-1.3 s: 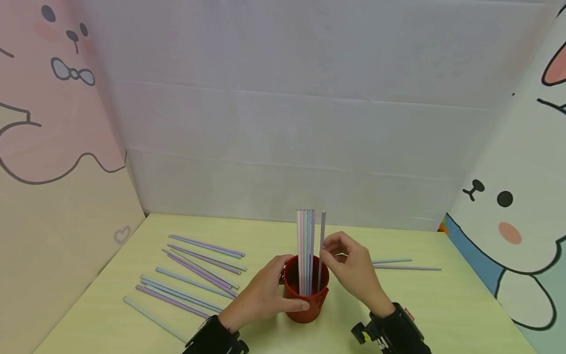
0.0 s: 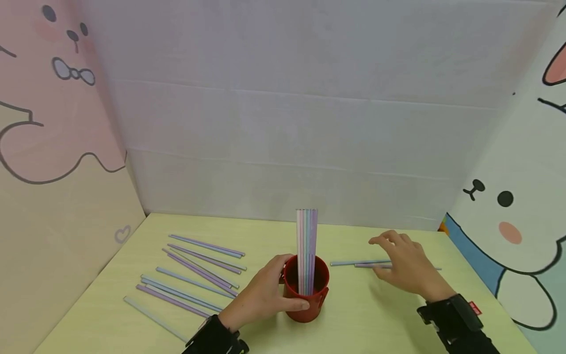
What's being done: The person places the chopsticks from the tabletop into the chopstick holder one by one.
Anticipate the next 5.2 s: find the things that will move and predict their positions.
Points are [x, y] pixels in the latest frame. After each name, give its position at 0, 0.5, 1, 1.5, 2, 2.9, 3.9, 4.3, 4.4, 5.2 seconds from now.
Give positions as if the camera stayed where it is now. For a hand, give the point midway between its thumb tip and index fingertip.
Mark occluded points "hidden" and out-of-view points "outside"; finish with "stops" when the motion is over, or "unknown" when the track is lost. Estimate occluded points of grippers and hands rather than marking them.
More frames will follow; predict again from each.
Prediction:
purple chopstick: [380, 266] [380, 266] [385, 273] [388, 278] [374, 262] [360, 221] [329, 247] [323, 253] [318, 252] hidden
right hand: [370, 256] [373, 268] [375, 276] [374, 278] [376, 266] [365, 210] [331, 235] [329, 239] [331, 240] [343, 248]

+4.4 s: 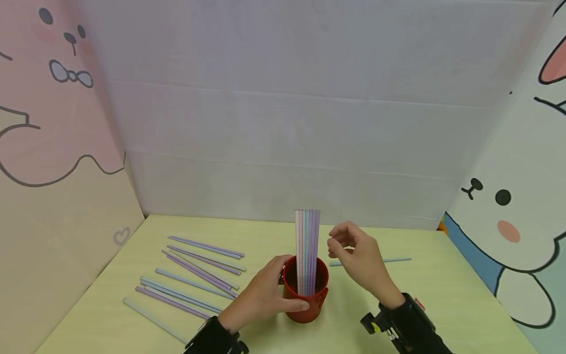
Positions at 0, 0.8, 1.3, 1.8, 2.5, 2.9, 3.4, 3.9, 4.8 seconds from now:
blue chopstick: [389, 260] [389, 260] [389, 260] [364, 262] [357, 271] [355, 236] [351, 225] [325, 239] [310, 250]
right hand: [330, 240] [342, 248] [345, 259] [347, 269] [353, 269] [354, 240] [353, 215] [329, 227] [312, 247]

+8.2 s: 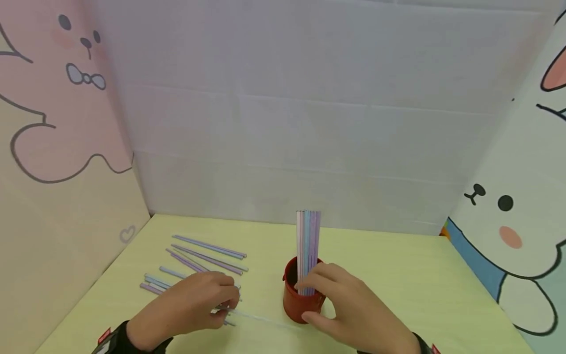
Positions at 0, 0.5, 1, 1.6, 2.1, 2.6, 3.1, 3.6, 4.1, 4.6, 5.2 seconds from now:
pale green chopstick: [253, 317] [296, 303] [304, 297] [320, 274] [347, 228] [335, 237] [326, 248] [320, 252] stops
left hand: [223, 310] [270, 302] [278, 299] [275, 252] [290, 263] [303, 279] [303, 281] [303, 280] [297, 279] [236, 277] [163, 302]
right hand: [298, 304] [293, 299] [294, 299] [312, 277] [340, 234] [332, 236] [323, 249] [318, 255] [325, 246] [328, 270] [333, 304]

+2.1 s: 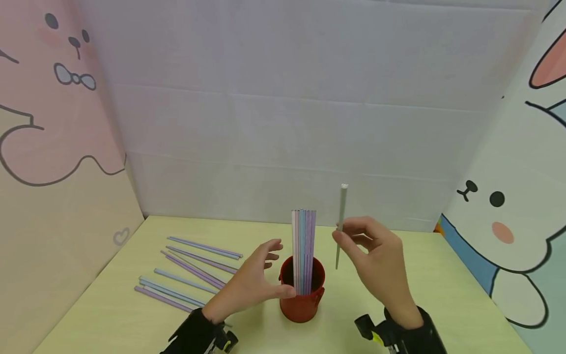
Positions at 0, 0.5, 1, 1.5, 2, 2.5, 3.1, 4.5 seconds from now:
pale green chopstick: [341, 227] [329, 236] [321, 247] [315, 251] stops
purple chopstick: [174, 304] [174, 304] [174, 304] [174, 304] [174, 304] [174, 304] [174, 304] [236, 312]
left hand: [286, 263] [300, 279] [299, 280] [299, 280] [293, 278] [232, 278] [158, 305] [208, 307]
right hand: [335, 233] [327, 235] [319, 247] [314, 254] [321, 245] [324, 268] [329, 303] [315, 289]

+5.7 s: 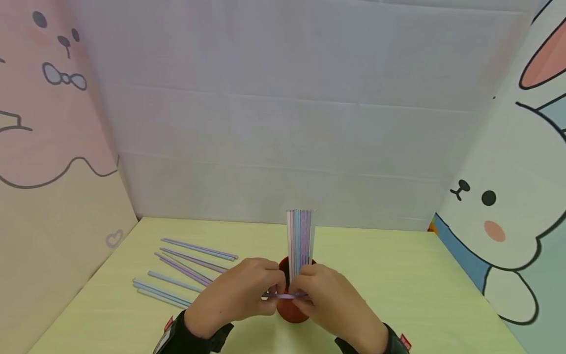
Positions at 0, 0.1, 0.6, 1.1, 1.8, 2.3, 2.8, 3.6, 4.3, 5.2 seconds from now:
purple chopstick: [296, 297] [297, 296] [306, 280] [313, 237] [317, 238] [310, 245] [314, 251] stops
pale green chopstick: [170, 302] [170, 302] [170, 302] [170, 302] [170, 302] [170, 302] [170, 302] [170, 302] [170, 302] [179, 311]
left hand: [274, 297] [275, 297] [271, 250] [282, 255] [298, 280] [297, 280] [296, 280] [245, 282] [169, 305] [162, 306]
right hand: [293, 298] [292, 298] [303, 284] [315, 245] [313, 242] [308, 248] [314, 246] [320, 256] [325, 299] [329, 302]

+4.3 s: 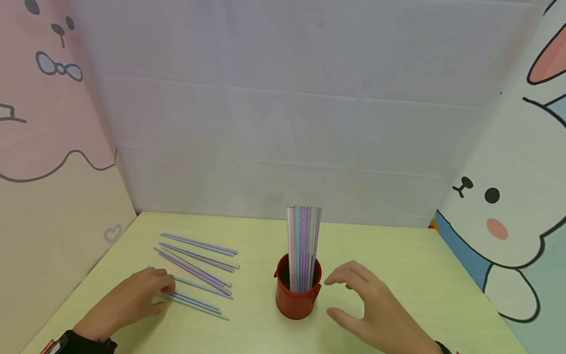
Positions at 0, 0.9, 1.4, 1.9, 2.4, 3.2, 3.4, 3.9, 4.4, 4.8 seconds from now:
pale green chopstick: [183, 303] [179, 311] [189, 314] [232, 313] [277, 308] [298, 299] [300, 298] [319, 276] [333, 226] [323, 236]
left hand: [169, 301] [161, 302] [163, 307] [201, 306] [259, 303] [273, 297] [280, 292] [268, 237] [293, 268] [296, 274]
right hand: [326, 297] [330, 301] [334, 300] [316, 300] [290, 301] [289, 297] [291, 296] [313, 278] [328, 235] [317, 237]

